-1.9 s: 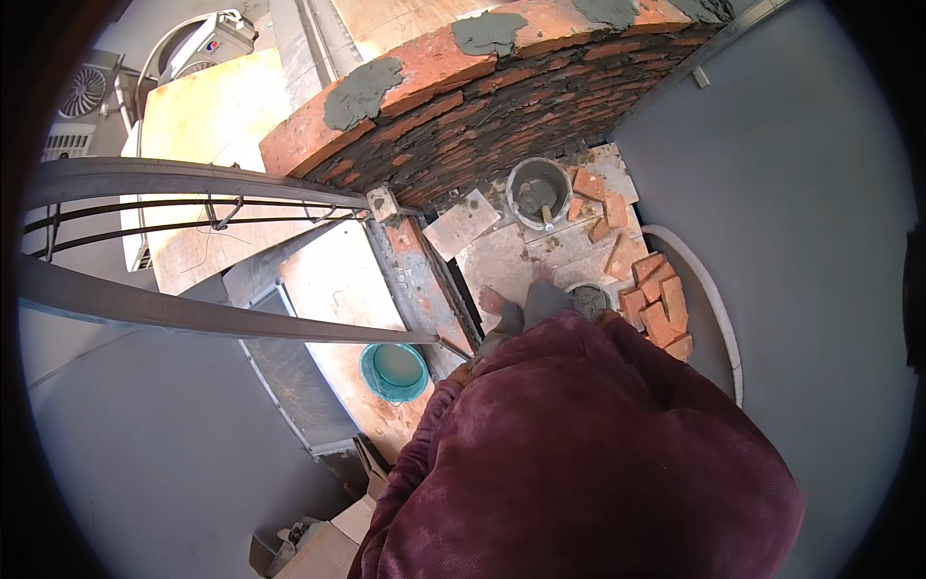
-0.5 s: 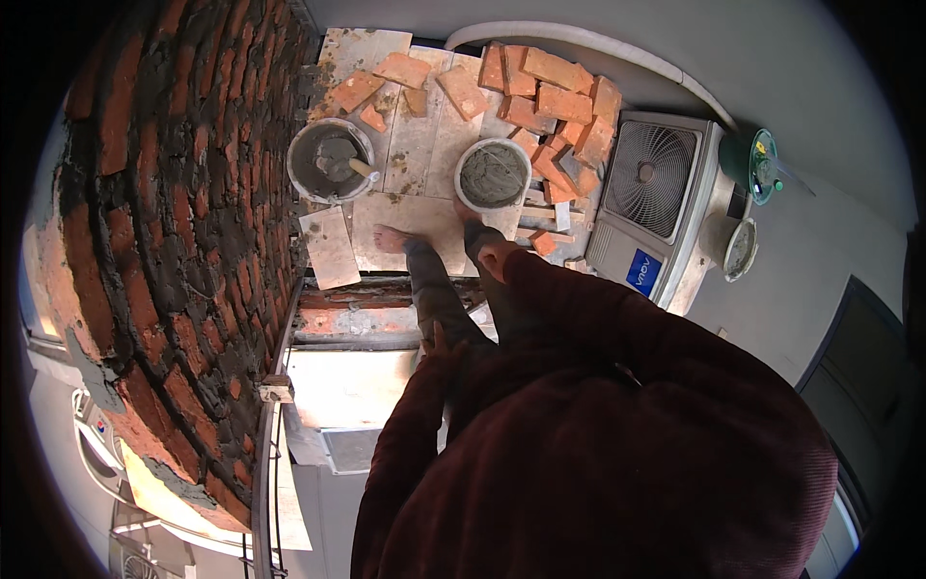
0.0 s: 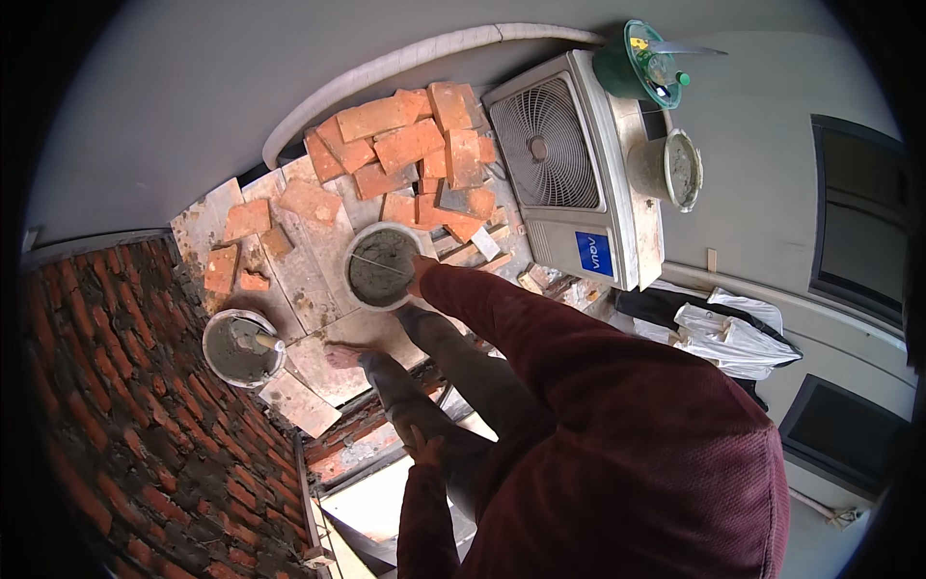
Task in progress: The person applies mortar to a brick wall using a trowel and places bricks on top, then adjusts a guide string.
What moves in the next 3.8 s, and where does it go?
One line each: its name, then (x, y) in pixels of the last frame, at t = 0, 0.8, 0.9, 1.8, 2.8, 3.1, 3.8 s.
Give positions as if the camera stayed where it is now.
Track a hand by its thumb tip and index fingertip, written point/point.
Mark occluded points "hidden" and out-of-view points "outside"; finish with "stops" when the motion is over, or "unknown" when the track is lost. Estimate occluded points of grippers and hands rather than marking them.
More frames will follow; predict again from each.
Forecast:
wooden-handled trowel: (259, 340) (259, 340) (259, 340) (253, 348) (307, 348) (335, 261) (318, 303)
white mortar bucket with wire handle: (383, 265) (367, 274) (357, 273) (300, 277) stops
left hand: (444, 438)/(425, 428) (439, 408)/(419, 403) (441, 403)/(419, 400) (440, 398)/(422, 395) (437, 409)/(422, 406) (436, 409)/(421, 406) (433, 416)/(420, 413)
right hand: (406, 280)/(411, 267) (371, 275)/(383, 268) (364, 274)/(374, 269) (275, 362)/(268, 335) (356, 347)/(357, 339) (373, 274)/(363, 259) (334, 314)/(334, 316)

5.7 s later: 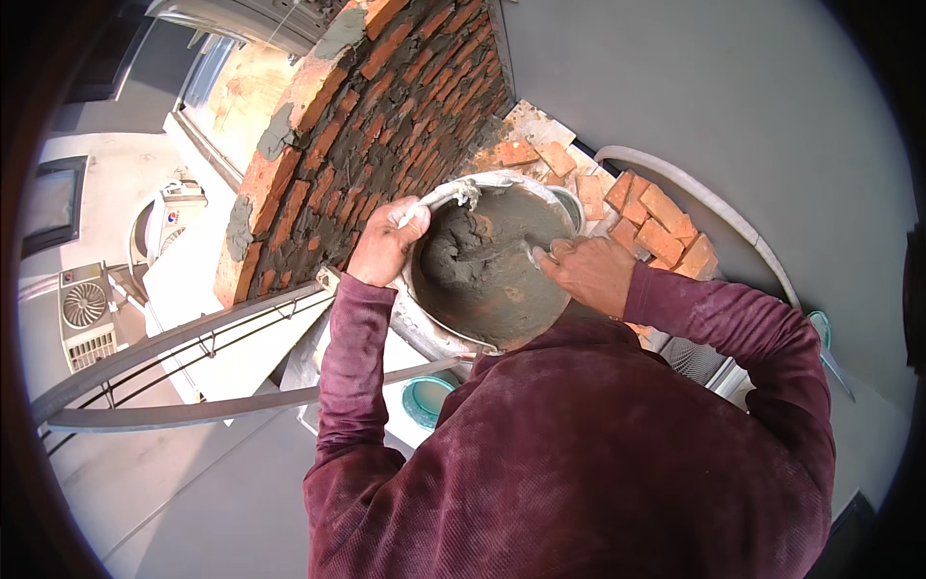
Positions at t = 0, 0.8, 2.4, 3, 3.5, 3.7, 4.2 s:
wooden-handled trowel: (518, 246) (533, 182) (507, 196) (422, 35) outside outside outside
white mortar bucket: (489, 265) (504, 234) (436, 154) (413, 126) (400, 144) (397, 142) (417, 152)
left hand: (431, 215)/(433, 220) (448, 175)/(449, 191) (363, 192)/(380, 172) (368, 154)/(384, 148) (359, 175)/(373, 171) (362, 173)/(372, 174) (385, 173)/(394, 178)
right hand: (573, 276)/(540, 249) (601, 226)/(569, 194) (547, 233)/(529, 209) (439, 62)/(445, 61) outside outside outside

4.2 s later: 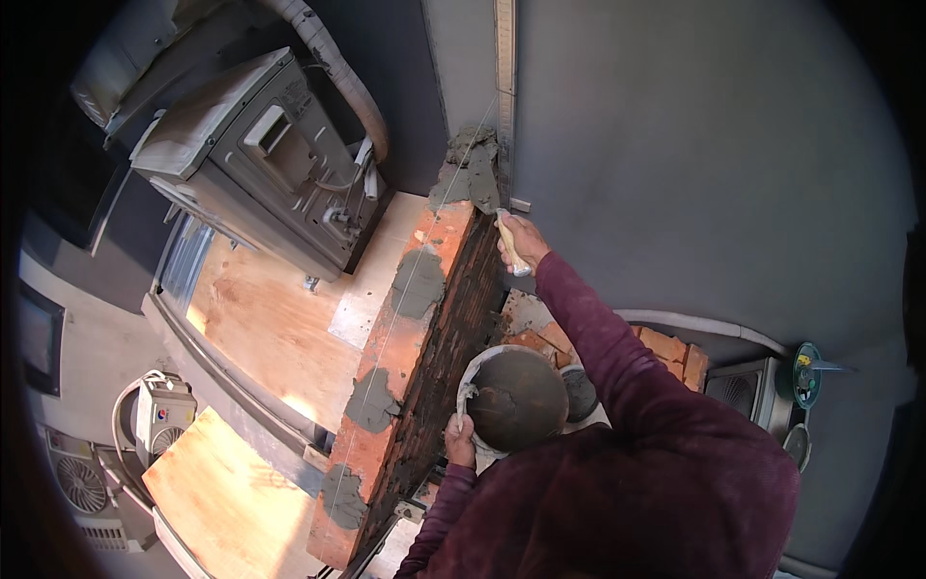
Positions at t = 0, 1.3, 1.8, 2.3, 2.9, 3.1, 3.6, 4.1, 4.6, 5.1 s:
wooden-handled trowel: (495, 207) (505, 183) (499, 215) (498, 219) (593, 333) (608, 367) (640, 372) (637, 376) (608, 395) (577, 351)
white mortar bucket: (512, 400) (523, 392) (520, 392) (526, 393) (569, 370) (595, 374) (627, 371) (658, 380) (609, 376) (530, 359)
left hand: (466, 415)/(473, 418) (488, 400)/(490, 405) (486, 399)/(490, 401) (493, 398)/(496, 401) (517, 339)/(524, 340) (550, 341)/(557, 341) (595, 339)/(595, 340) (649, 350)/(636, 363) (557, 381)/(554, 379) (474, 384)/(481, 369)
right hand: (506, 213)/(498, 227) (522, 193)/(515, 202) (522, 225)/(511, 236) (519, 222)/(501, 234) (637, 367)/(620, 343) (650, 387)/(636, 366) (671, 391)/(664, 373) (671, 403)/(656, 386) (647, 414)/(624, 399) (626, 379)/(607, 365)

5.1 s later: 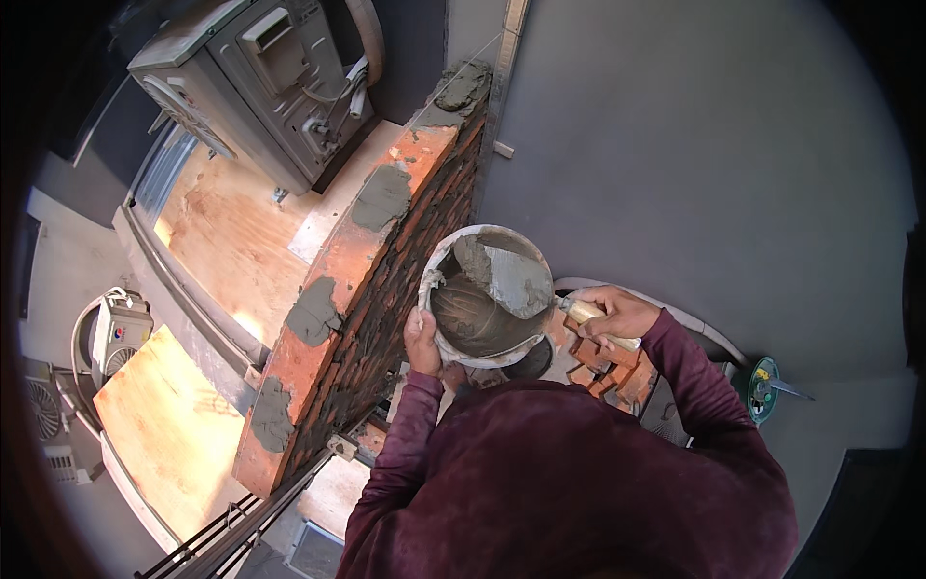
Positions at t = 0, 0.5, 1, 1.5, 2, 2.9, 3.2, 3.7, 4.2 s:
wooden-handled trowel: (535, 291) (473, 170) (454, 28) (439, 72) (544, 119) (486, 146) (458, 190) (587, 352) (615, 445)
white mortar bucket: (486, 295) (473, 318) (483, 320) (471, 325) (476, 325) (477, 329) (468, 340) (496, 342) (648, 346)
left hand: (423, 311)/(433, 298) (430, 326)/(441, 325) (462, 328)/(463, 336) (453, 334)/(453, 346) (451, 329)/(450, 339) (456, 336)/(456, 341) (438, 354)/(440, 354) (456, 346)/(452, 352) (625, 357)/(621, 357)
right hand: (583, 330)/(565, 313) (514, 172)/(497, 182) (503, 34)/(491, 29) (482, 64)/(481, 65) (569, 106)/(582, 125) (507, 154)/(506, 170) (465, 215)/(464, 220) (589, 377)/(590, 373) (608, 459)/(609, 461)

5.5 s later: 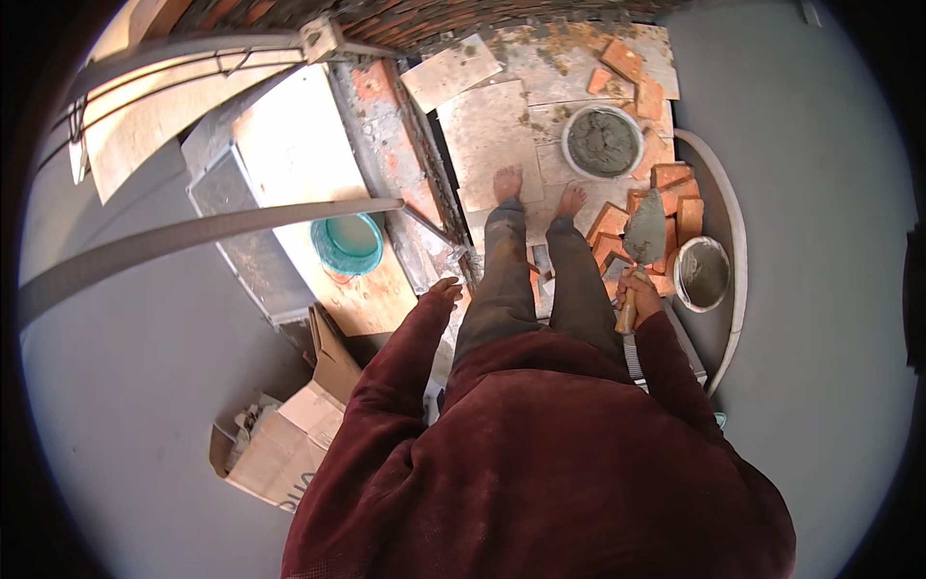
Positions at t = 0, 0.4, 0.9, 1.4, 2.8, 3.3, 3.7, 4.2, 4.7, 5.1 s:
wooden-handled trowel: (639, 258) (656, 208) (664, 219) (563, 229) (635, 258) (636, 254) (633, 255) (636, 254) (640, 224) (629, 173)
teal water bucket: (347, 242) (347, 242) (353, 257) (396, 301) (591, 205) (593, 201) (592, 199) (595, 198) (576, 206) (438, 264)
left hand: (454, 288)/(454, 281) (344, 271)/(314, 283) (336, 281)/(343, 288) (372, 326)/(381, 346) (632, 235)/(617, 235) (630, 228)/(615, 225) (630, 226)/(614, 225) (629, 225)/(614, 226) (593, 253)/(583, 261) (417, 317)/(420, 344)
right hand: (621, 278)/(624, 280) (651, 244)/(656, 244) (660, 254)/(664, 253) (548, 257)/(555, 253) (621, 255)/(612, 256) (624, 247)/(617, 252) (620, 246)/(612, 248) (624, 243)/(617, 250) (625, 247)/(627, 248) (634, 202)/(640, 188)

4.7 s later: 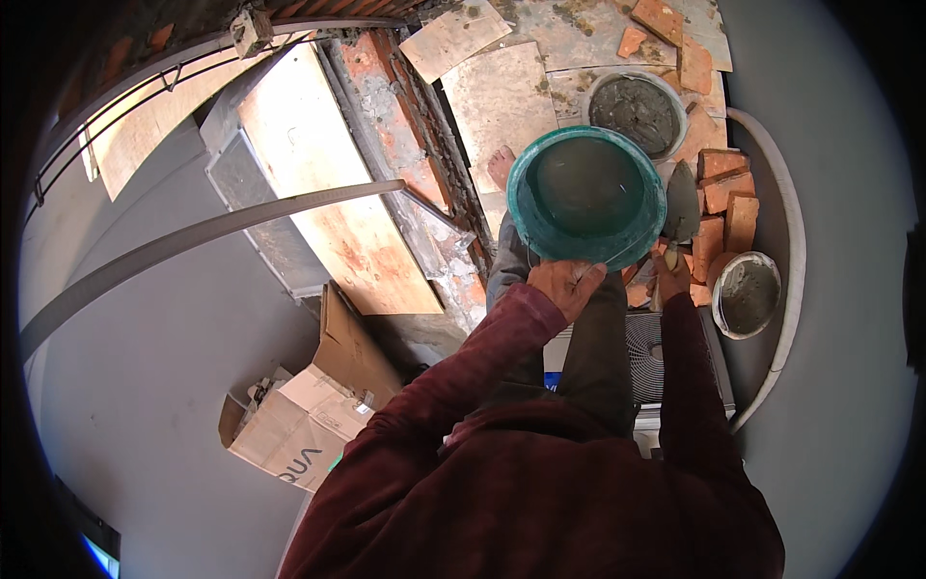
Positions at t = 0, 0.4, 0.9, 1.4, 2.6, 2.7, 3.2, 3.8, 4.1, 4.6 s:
wooden-handled trowel: (679, 224) (670, 157) (648, 143) (672, 150) (640, 141) (645, 146) (614, 126) (642, 168) (640, 139) (627, 148)
teal water bucket: (586, 198) (433, 256) (354, 263) (351, 254) (364, 239) stops
left hand: (595, 268)/(585, 275) (387, 320)/(390, 349) (368, 247)/(373, 255) (506, 160)/(505, 156) (508, 299)/(504, 276) (508, 295)/(504, 275) (509, 285)/(503, 269) stops
right hand: (656, 253)/(659, 252) (673, 195)/(683, 179) (654, 137)/(645, 146) (672, 181)/(681, 165) (634, 153)/(639, 152) (649, 143)/(647, 163) (604, 130)/(602, 131) (649, 202)/(646, 186) (635, 162)/(642, 146) (642, 172)/(631, 170)

